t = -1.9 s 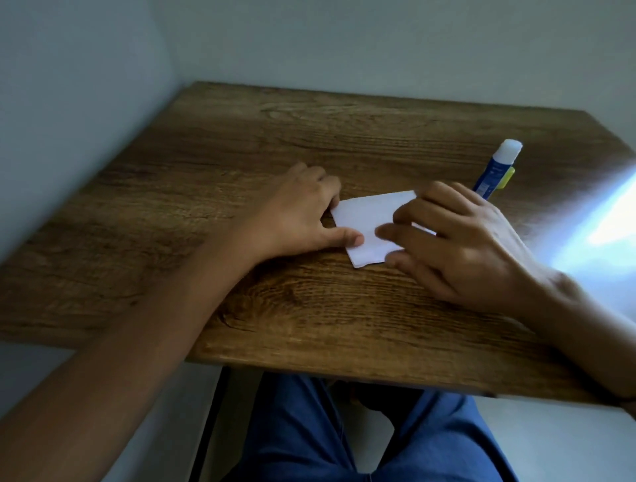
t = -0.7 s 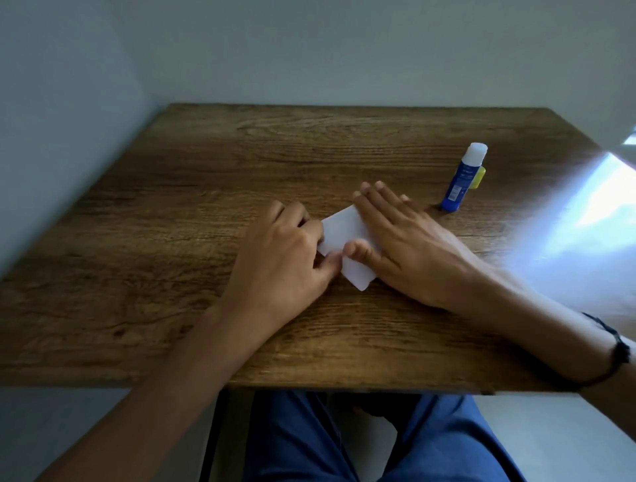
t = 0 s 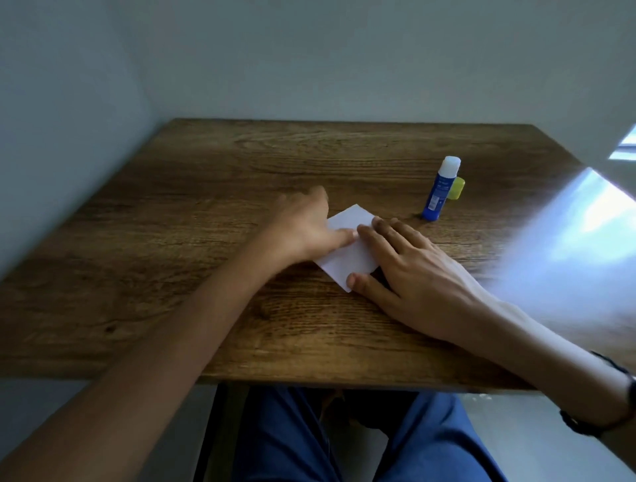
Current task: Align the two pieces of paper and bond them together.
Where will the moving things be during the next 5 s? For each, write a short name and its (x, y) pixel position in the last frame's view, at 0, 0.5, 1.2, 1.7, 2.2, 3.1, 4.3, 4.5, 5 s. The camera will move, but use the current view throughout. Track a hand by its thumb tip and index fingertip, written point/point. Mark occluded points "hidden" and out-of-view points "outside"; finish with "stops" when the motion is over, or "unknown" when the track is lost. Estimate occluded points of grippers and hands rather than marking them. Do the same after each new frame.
white square of paper: (353, 246) (338, 197) (317, 178) (313, 179) (296, 168) (300, 163) (303, 152) (311, 151) (309, 167)
left hand: (357, 231)/(328, 201) (324, 171)/(328, 173) (290, 110)/(290, 128) (334, 122)/(320, 141) (320, 137)/(327, 128) (302, 105)/(302, 105) (295, 86)/(297, 89) (303, 101)/(299, 72) (346, 136)/(340, 134)
right hand: (346, 274)/(357, 215) (355, 144)/(357, 154) (352, 138)/(350, 159) (335, 127)/(331, 146) (338, 149)/(336, 162) (347, 148)/(342, 158) (353, 150)/(347, 158) (360, 145)/(353, 153) (355, 149)/(351, 155)

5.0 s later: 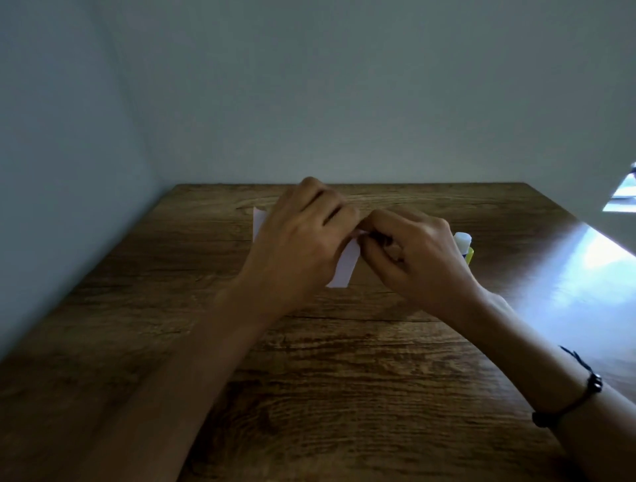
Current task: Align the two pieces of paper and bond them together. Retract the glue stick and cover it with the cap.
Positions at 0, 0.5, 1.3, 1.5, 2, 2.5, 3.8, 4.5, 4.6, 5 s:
white square of paper: (318, 250) (329, 234) (334, 231) (323, 225) (335, 324) (347, 333) stops
blue glue stick: (461, 247) (461, 247) (461, 247) (461, 247) (461, 247) (461, 247) (418, 222) (415, 218) stops
left hand: (356, 221)/(348, 216) (325, 195)/(327, 166) (311, 182)/(317, 196) (293, 189)/(294, 182) (302, 279)/(312, 266) (348, 281)/(350, 261) (413, 213)/(402, 201) (402, 203)/(393, 199) stops
right hand: (365, 232)/(361, 236) (369, 222)/(365, 229) (365, 227)/(364, 234) (366, 230)/(364, 232) (375, 303)/(365, 301) (375, 284)/(381, 290) (409, 237)/(388, 237) (409, 219)/(384, 227) (410, 221)/(381, 235) (406, 223)/(380, 234)

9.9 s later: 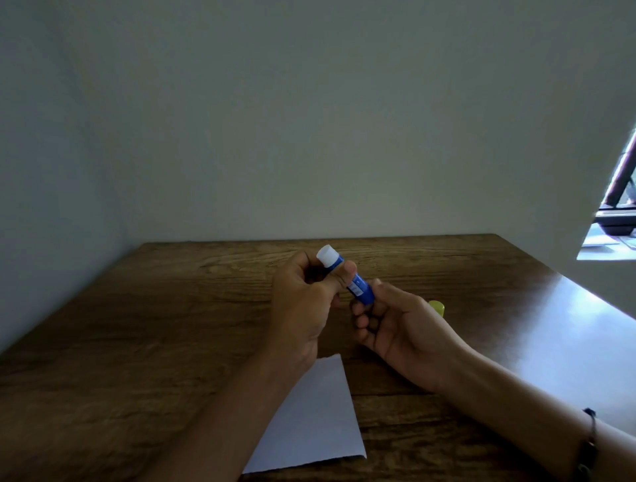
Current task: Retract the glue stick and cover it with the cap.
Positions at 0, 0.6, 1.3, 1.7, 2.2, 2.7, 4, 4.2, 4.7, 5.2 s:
blue glue stick: (347, 276) (347, 277) (348, 278) (348, 279) (347, 277) (369, 297) (381, 312) (381, 314) (382, 314) (396, 315)
yellow glue stick cap: (436, 308) (436, 308) (436, 308) (436, 308) (436, 308) hidden (393, 279) (395, 282) (389, 295) (404, 287)
left hand: (354, 263)/(347, 259) (355, 264)/(347, 259) (358, 264)/(348, 260) (358, 264)/(347, 260) (356, 264)/(348, 259) (388, 285)/(379, 273) (406, 308)/(393, 283) (408, 314)/(395, 288) (407, 315)/(399, 295) (402, 306)/(409, 284)
right hand: (369, 279)/(346, 286) (369, 279)/(345, 288) (368, 279)/(346, 286) (365, 284)/(348, 284) (373, 275)/(344, 290) (397, 267)/(391, 280) (402, 273)/(380, 268) (398, 276)/(379, 270) (390, 287)/(372, 278) (400, 268)/(388, 266)

